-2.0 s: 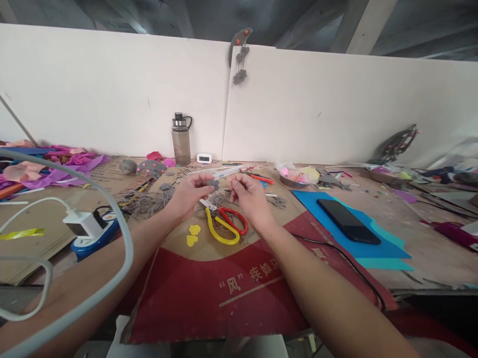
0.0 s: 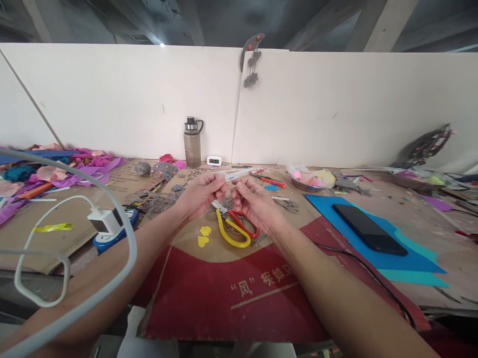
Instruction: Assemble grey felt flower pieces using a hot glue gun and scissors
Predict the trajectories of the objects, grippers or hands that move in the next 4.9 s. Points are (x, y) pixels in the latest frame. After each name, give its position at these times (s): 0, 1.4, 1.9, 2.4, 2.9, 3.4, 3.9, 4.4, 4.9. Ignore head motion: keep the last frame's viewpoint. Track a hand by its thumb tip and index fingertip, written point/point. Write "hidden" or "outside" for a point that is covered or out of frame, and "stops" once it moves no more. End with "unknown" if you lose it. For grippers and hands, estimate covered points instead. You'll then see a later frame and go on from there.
small grey felt cutout: hidden hidden hidden (189, 172) (227, 186) (229, 191) (224, 185) (229, 187) (224, 188)
length of grey yarn: (228, 198) (226, 202) (222, 203) (225, 201) (235, 201) (233, 203) (234, 199) stops
left hand: (229, 178)/(224, 191) (210, 169)/(209, 180) (182, 190)/(177, 186) (195, 173)/(192, 173) (231, 193)/(231, 183) (233, 199)/(236, 188) (225, 185)/(223, 181) (231, 190)/(226, 188) (228, 188)/(221, 189)
right hand: (236, 184)/(237, 185) (239, 182)/(235, 189) (226, 199)/(225, 204) (230, 195)/(229, 197) (239, 188)/(235, 183) (243, 191)/(241, 194) (247, 180)/(245, 192) (237, 188)/(236, 185) (248, 179)/(250, 188)

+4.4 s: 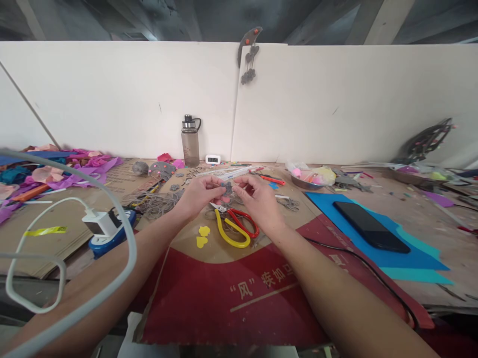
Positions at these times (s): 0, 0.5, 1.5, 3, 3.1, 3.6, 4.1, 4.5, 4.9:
scissors with red and yellow handles: (231, 221) (231, 221) (228, 210) (228, 195) (228, 195) (242, 190) (244, 190) (237, 200) (231, 209)
small grey felt cutout: (227, 186) (222, 187) (189, 164) (205, 171) (205, 171) (211, 173) (202, 170) (162, 171) hidden
length of grey yarn: (234, 201) (236, 198) (214, 214) (217, 216) (217, 216) (220, 213) stops
left hand: (229, 190)/(224, 187) (226, 187)/(219, 188) (195, 162)/(189, 166) (215, 178)/(211, 176) (216, 177)/(212, 176) (215, 175)/(211, 174) (204, 170)/(199, 173) (167, 168)/(164, 170) (177, 186)/(176, 184)
right hand: (235, 186)/(234, 184) (246, 178)/(248, 186) (232, 216)/(227, 201) (223, 201)/(228, 186) (222, 200)/(227, 186) (228, 186)/(232, 189) (233, 180)/(235, 188) (223, 197)/(228, 197) (222, 209)/(226, 203)

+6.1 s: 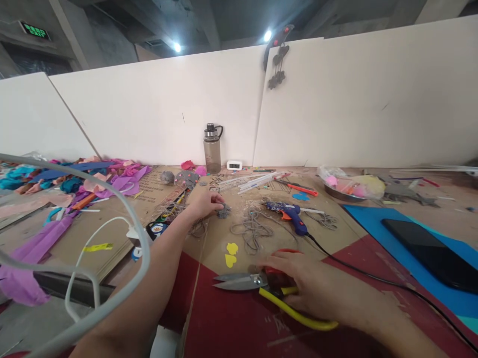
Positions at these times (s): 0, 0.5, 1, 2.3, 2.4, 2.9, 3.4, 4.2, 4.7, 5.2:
grey felt flower pieces: (223, 212) (225, 211) (229, 203) (247, 200) (250, 199) (251, 200) (256, 197) (259, 195) (254, 197) (252, 197)
left hand: (223, 208)/(224, 204) (225, 211)/(226, 208) (233, 208)/(229, 204) (242, 203)/(244, 192) (242, 203)/(244, 193) (245, 205)/(246, 195) (244, 205)/(248, 191) (242, 196)/(245, 192) (242, 197)/(244, 201) (242, 199)/(240, 199)
right hand: (294, 294)/(255, 271) (289, 293)/(266, 278) (245, 213)/(241, 204) (254, 209)/(251, 195) (255, 207)/(254, 195) (251, 209)/(246, 191) (255, 202)/(254, 189) (256, 199)/(257, 190) (256, 199)/(255, 196) (257, 198)/(255, 197)

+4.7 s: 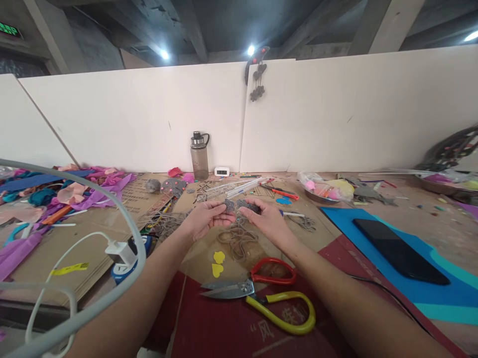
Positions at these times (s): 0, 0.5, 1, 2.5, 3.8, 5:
left hand: (228, 206)/(230, 209) (228, 207)/(226, 207) (227, 202)/(227, 205) (232, 213)/(231, 200) (233, 212)/(230, 202) (231, 215)/(234, 201)
right hand: (242, 207)/(241, 204) (242, 206)/(241, 205) (242, 206)/(241, 206) (243, 205)/(239, 215) (244, 212)/(244, 206) (246, 208)/(250, 209)

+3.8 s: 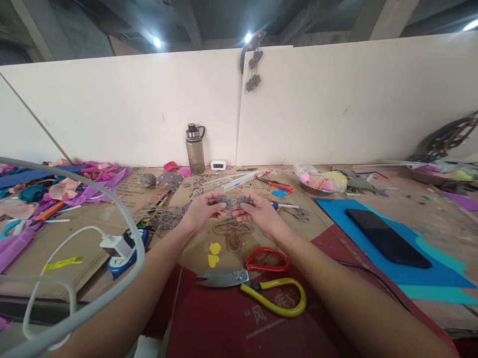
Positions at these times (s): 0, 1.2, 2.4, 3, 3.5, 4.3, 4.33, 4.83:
left hand: (228, 205)/(225, 195) (226, 207)/(229, 194) (222, 195)/(225, 201) (218, 192)/(221, 200) (226, 205)/(227, 201) (233, 209)/(231, 200) (232, 210)/(231, 200) (229, 206)/(227, 198)

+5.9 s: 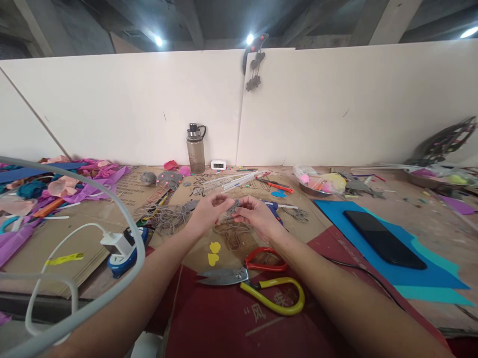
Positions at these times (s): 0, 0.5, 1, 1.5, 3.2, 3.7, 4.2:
grey felt flower pieces: (232, 207) (187, 187) hidden hidden hidden hidden hidden
length of grey yarn: (234, 232) (234, 232) (234, 232) (234, 229) (251, 249) (210, 243) (231, 245)
left hand: (233, 201)/(232, 199) (188, 189)/(190, 182) unknown
right hand: (234, 209)/(239, 205) (243, 203)/(243, 201) (253, 198)/(250, 200) (243, 213)/(231, 210) (331, 136)/(334, 134) (220, 217)/(218, 215) (271, 198)/(274, 206)

